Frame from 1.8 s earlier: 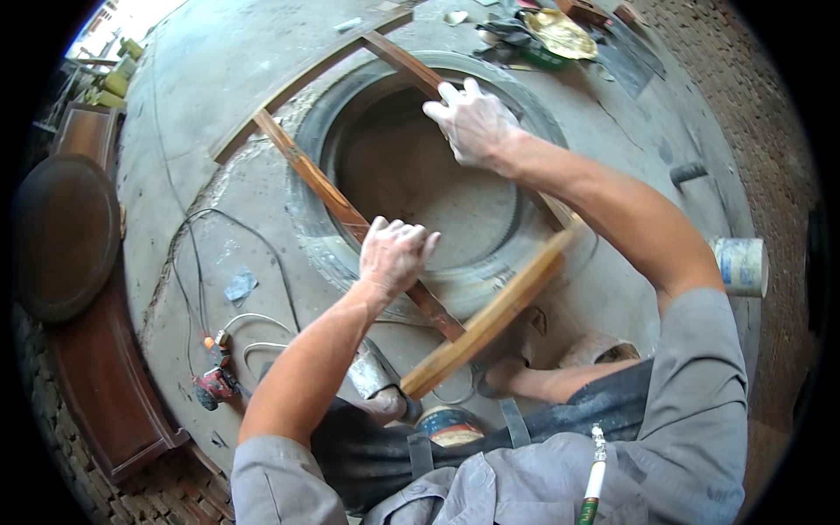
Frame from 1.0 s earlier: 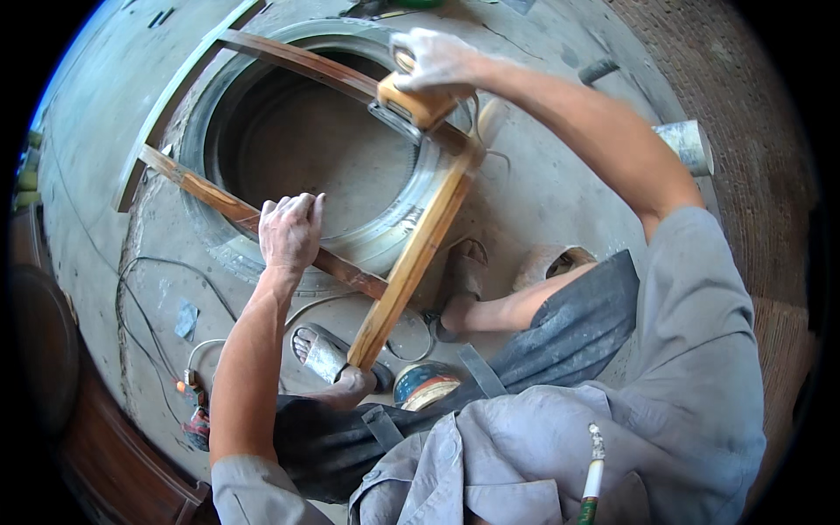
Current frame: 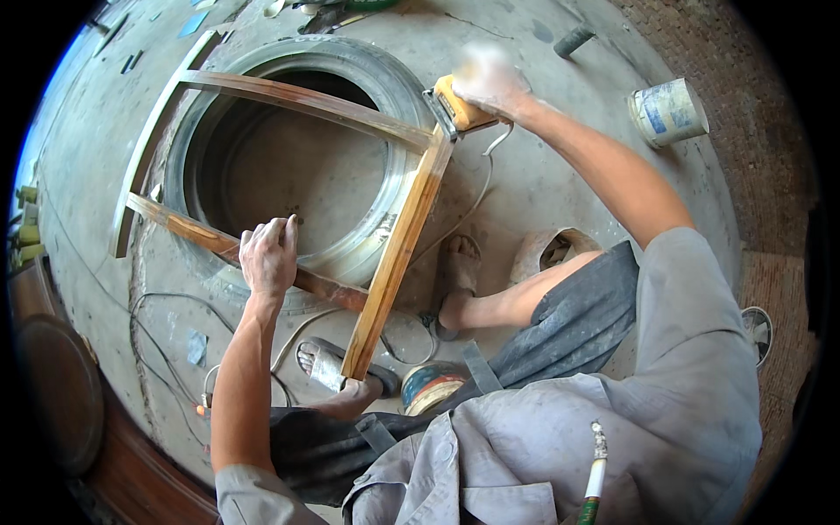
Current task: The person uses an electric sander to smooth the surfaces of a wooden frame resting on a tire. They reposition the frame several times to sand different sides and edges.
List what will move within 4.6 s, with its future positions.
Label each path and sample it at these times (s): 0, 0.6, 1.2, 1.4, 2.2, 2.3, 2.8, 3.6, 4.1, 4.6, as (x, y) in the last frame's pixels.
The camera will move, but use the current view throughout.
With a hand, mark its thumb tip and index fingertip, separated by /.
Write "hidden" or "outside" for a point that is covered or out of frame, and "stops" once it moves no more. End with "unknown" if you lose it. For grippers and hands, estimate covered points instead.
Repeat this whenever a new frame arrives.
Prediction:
yellow electric sander: (461, 102) (406, 200) (466, 96) (465, 82) (382, 286) (395, 264) (376, 269) (356, 329) (396, 232) (386, 257)
wooden frame: (291, 190) (288, 212) (285, 193) (287, 195) (289, 233) (290, 218) (286, 192) (296, 184) stops
left hand: (291, 221)/(285, 228) (292, 216)/(287, 223) (295, 219)/(290, 225) (294, 219)/(289, 225) (297, 328)/(315, 329) (325, 342)/(360, 338) (307, 333)/(347, 324) (383, 330)/(329, 313) (407, 213)/(376, 202) (394, 240)/(366, 225)
right hand: (454, 81)/(460, 58) (410, 183)/(410, 154) (459, 76)/(470, 57) (458, 61)/(471, 44) (399, 282)/(381, 262) (406, 259)/(389, 239) (382, 261)/(372, 235) (423, 362)/(412, 324) (477, 372)/(472, 364) (482, 394)/(473, 377)

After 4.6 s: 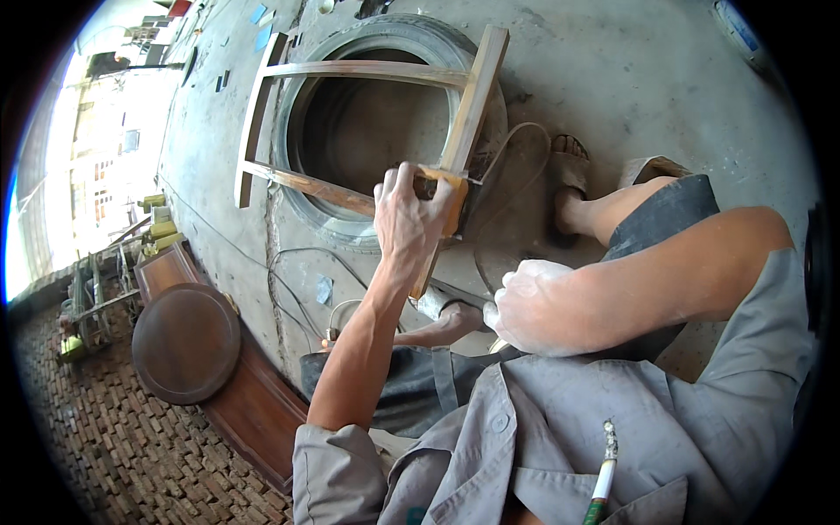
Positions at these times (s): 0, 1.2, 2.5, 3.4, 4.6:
yellow electric sander: (442, 198) (455, 143) (413, 281) (408, 292) (441, 213)
left hand: (445, 182)/(422, 172) (462, 120)/(434, 114) (410, 281)/(393, 273) (405, 291)/(390, 286) (447, 184)/(430, 192)
right hand: (523, 334)/(520, 315) (537, 327)/(528, 312) (533, 317)/(520, 294) (534, 309)/(511, 285) (477, 259)/(454, 172)

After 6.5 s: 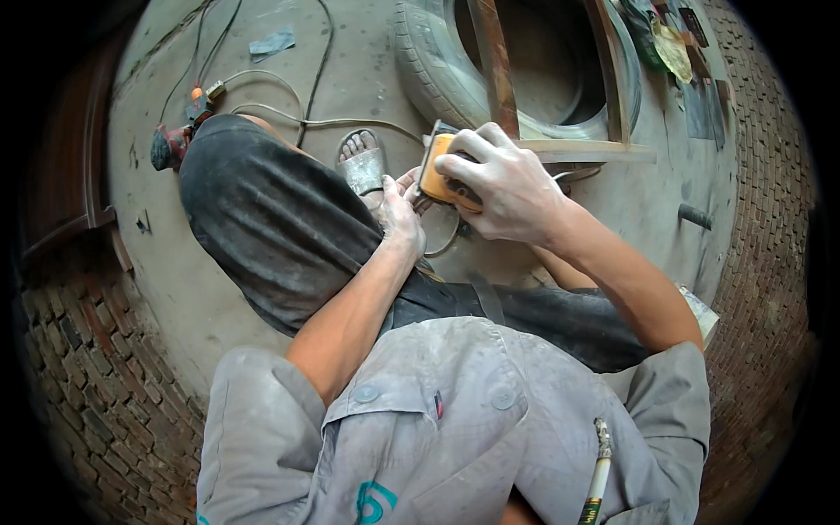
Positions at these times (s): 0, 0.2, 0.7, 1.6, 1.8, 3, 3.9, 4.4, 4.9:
yellow electric sander: (448, 172) (479, 172) (531, 171) (524, 158) (513, 123) (496, 25) (508, 99) (483, 39) outside
wooden frame: (551, 79) (551, 79) (551, 82) (552, 85) (551, 76) (540, 32) (549, 39) (540, 13) outside
left hand: (386, 176)/(421, 167) (385, 176)/(419, 170) (441, 152)/(425, 157) (414, 155)/(420, 156) (427, 157)/(416, 151) (436, 170)/(415, 157) (436, 155)/(424, 142) (446, 166)/(426, 137) (443, 45)/(446, 45)
right hand: (478, 200)/(452, 166) (494, 200)/(473, 166) (547, 196)/(546, 168) (533, 177)/(541, 145) (523, 127)/(534, 96) (499, 15)/outside (512, 94)/(532, 70) (489, 34)/(505, 9) outside

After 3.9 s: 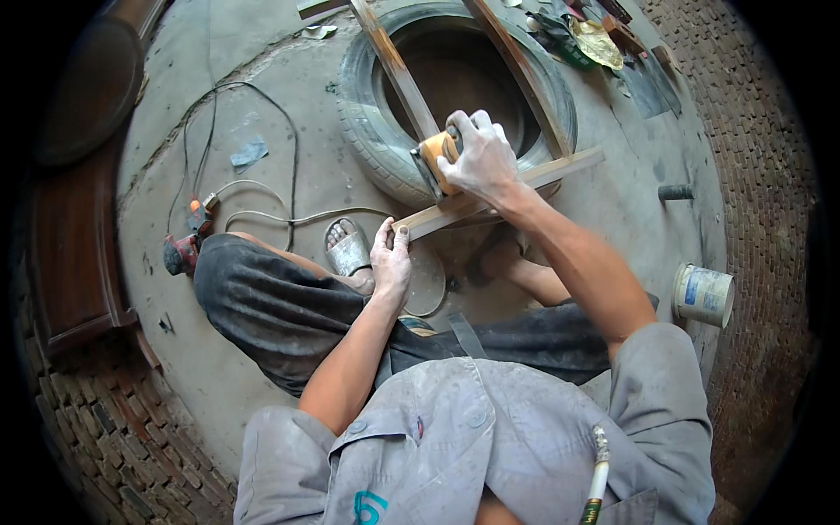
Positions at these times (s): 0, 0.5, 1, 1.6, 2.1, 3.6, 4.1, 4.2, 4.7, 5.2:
yellow electric sander: (440, 161) (405, 116) (374, 57) (380, 63) (369, 38) (398, 93) (445, 163) (448, 163) (381, 61) (375, 55)
wooden frame: (462, 92) (438, 88) (444, 93) stops
left hand: (402, 227)/(392, 218) (400, 236)/(382, 216) (379, 130)/(382, 130) (402, 166)/(412, 151) (403, 169)/(413, 152) stops
right hand: (442, 156)/(452, 128) (408, 110)/(415, 81) (367, 45)/(379, 21) (382, 54)/(391, 29) (357, 28)/(368, 3) (405, 89)/(410, 62) (455, 172)/(457, 141) (457, 174)/(459, 142) (380, 53)/(389, 28) (371, 45)/(378, 21)

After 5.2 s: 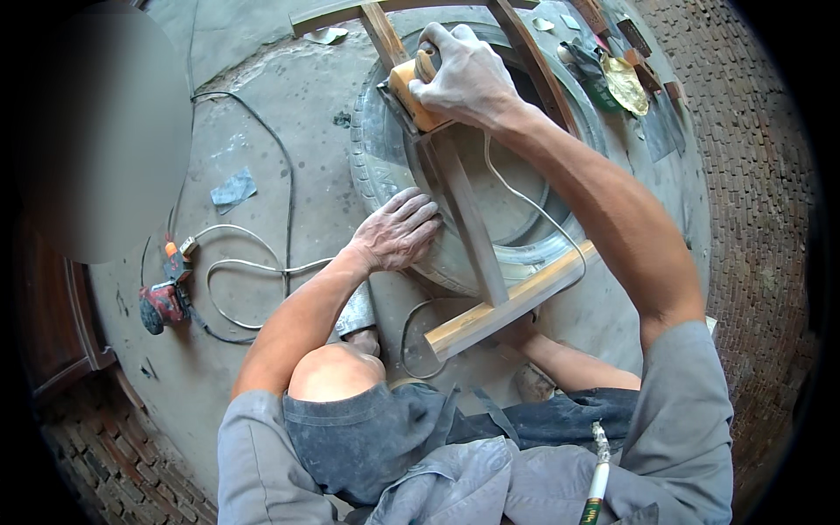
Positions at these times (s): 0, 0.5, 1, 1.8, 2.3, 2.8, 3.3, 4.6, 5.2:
yellow electric sander: (416, 93) (422, 117) (406, 79) (445, 155) (425, 106) (625, 218) (578, 136) (527, 41) (568, 111)
wooden frame: (478, 138) (478, 138) (478, 138) (478, 138) (478, 138) (478, 138) (494, 162) (473, 131) (477, 133)
left hand: (420, 238)/(436, 221) (418, 240)/(434, 221) (416, 241)/(434, 221) (421, 241)/(434, 220) (409, 245)/(431, 222) (419, 204)/(434, 181) (471, 144)/(441, 154) (481, 157)/(450, 171) (483, 153)/(453, 167)
right hand: (413, 79)/(425, 44) (426, 109)/(435, 71) (404, 66)/(412, 26) (454, 156)/(459, 115) (419, 100)/(429, 61) (630, 218)/(642, 201) (581, 119)/(592, 102) (529, 19)/(534, 5) (577, 100)/(586, 83)

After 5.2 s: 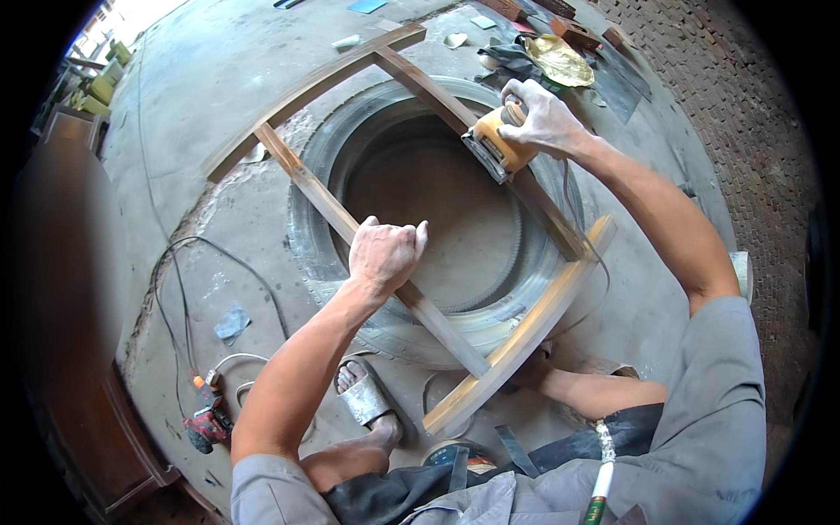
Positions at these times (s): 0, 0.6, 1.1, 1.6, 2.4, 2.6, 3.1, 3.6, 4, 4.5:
yellow electric sander: (499, 140) (448, 88) (528, 167) (436, 90) (533, 179) (484, 125) (475, 110) (565, 216) (573, 247) (604, 240)
wooden frame: (420, 203) (419, 214) (422, 208) (415, 212) (425, 212) (419, 212) (425, 218) (428, 218) (428, 224) (426, 227)
left hand: (426, 228)/(405, 251) (422, 230)/(401, 254) (427, 227)/(406, 249) (421, 231)/(400, 253) (425, 227)/(403, 250) (426, 231)/(403, 252) (416, 228)/(395, 248) (415, 223)/(390, 242) (405, 219)/(383, 234) (402, 217)/(379, 233)
right hand: (502, 124)/(506, 98) (434, 70)/(447, 55) (534, 154)/(540, 128) (429, 75)/(442, 55) (542, 170)/(548, 143) (484, 106)/(488, 77) (458, 96)/(474, 84) (568, 208)/(574, 180) (579, 240)/(583, 213) (610, 230)/(621, 212)

